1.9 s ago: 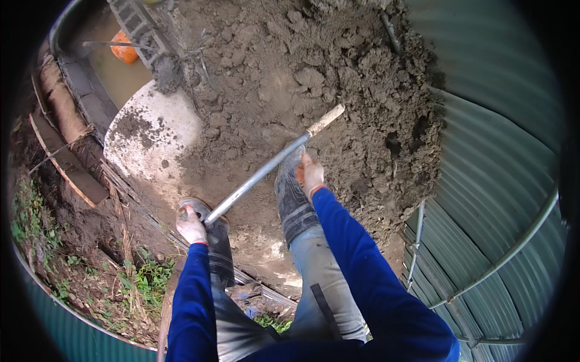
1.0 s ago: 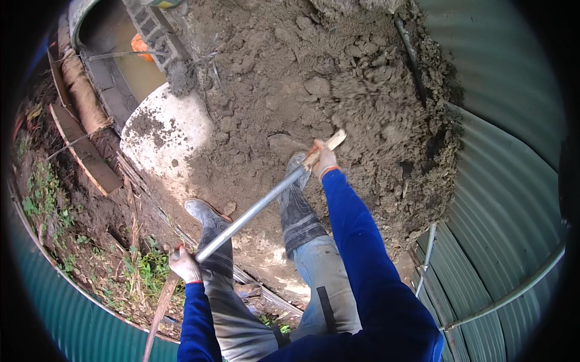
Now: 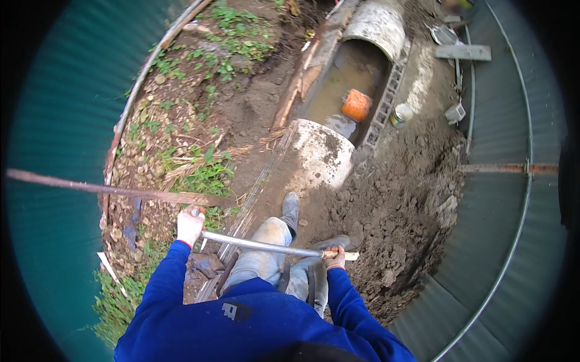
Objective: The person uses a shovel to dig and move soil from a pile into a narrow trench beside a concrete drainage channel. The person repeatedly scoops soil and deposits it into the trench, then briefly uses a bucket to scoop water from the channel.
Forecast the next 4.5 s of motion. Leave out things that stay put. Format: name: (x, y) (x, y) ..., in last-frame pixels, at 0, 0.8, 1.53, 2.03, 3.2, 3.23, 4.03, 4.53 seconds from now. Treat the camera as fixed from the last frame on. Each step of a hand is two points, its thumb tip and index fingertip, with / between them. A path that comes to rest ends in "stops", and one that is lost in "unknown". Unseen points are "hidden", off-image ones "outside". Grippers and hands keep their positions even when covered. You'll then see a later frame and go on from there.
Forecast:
metal-handled shovel: (304, 252) (220, 248) (194, 190) (212, 91) (150, 169) (147, 175) (276, 297) outside
left hand: (201, 214)/(202, 212) (149, 273)/(150, 273) (159, 304)/(160, 305) (177, 184)/(187, 186) (140, 213)/(146, 211) (139, 214)/(143, 212) (242, 277)/(256, 265) outside/(368, 358)
right hand: (341, 244)/(338, 249) (274, 226)/(273, 229) (224, 184)/(224, 186) (254, 110)/(255, 112) (222, 167)/(221, 172) (221, 170)/(220, 175) (295, 222)/(292, 225) (333, 318)/(351, 306)

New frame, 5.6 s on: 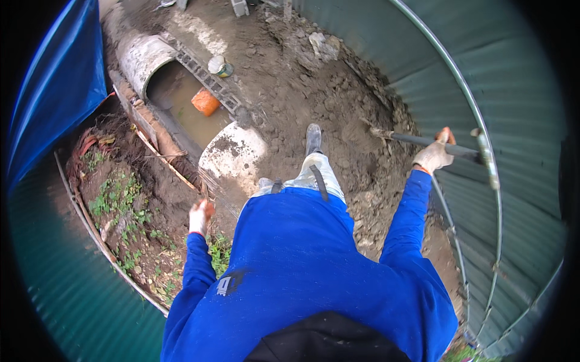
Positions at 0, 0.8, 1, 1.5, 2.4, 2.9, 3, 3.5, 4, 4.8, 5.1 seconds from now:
metal-handled shovel: (417, 140) (393, 113) (391, 121) stops
small white and green bucket: (219, 66) (219, 66) (219, 66) (219, 66) (219, 66) (219, 66) (219, 66) (219, 66) (219, 66) (195, 56) (173, 60)
left hand: (205, 201)/(205, 200) (250, 212)/(250, 214) (236, 202)/(236, 202) (177, 184)/(179, 185) (25, 160)/(27, 164) (200, 70)/(191, 75) (215, 78)/(210, 85) (212, 87)/(214, 95) (214, 85)/(214, 95) (236, 103)/(241, 106) (238, 101)/(242, 102)
right hand: (445, 131)/(445, 131) (397, 95)/(394, 100) (323, 109)/(324, 110) (288, 86)/(291, 85) outside outside outside outside (222, 53)/(218, 60) (200, 45)/(202, 45) (176, 50)/(176, 49)

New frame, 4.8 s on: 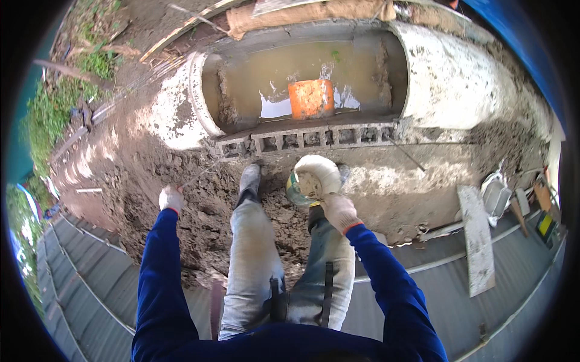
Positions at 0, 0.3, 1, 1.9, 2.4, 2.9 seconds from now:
small white and green bucket: (314, 180) (345, 148) (336, 57) (278, 54) (302, 40) (297, 42)
left hand: (180, 187)/(177, 188) (187, 188)/(184, 190) (196, 191)/(199, 194) (191, 189)/(192, 193) (193, 191)/(193, 195) (176, 189)/(171, 190)
right hand: (324, 202)/(326, 201) (355, 174)/(360, 172) (355, 66)/(358, 60) (287, 51)/(290, 50) (304, 38)/(307, 37) (294, 40)/(298, 41)

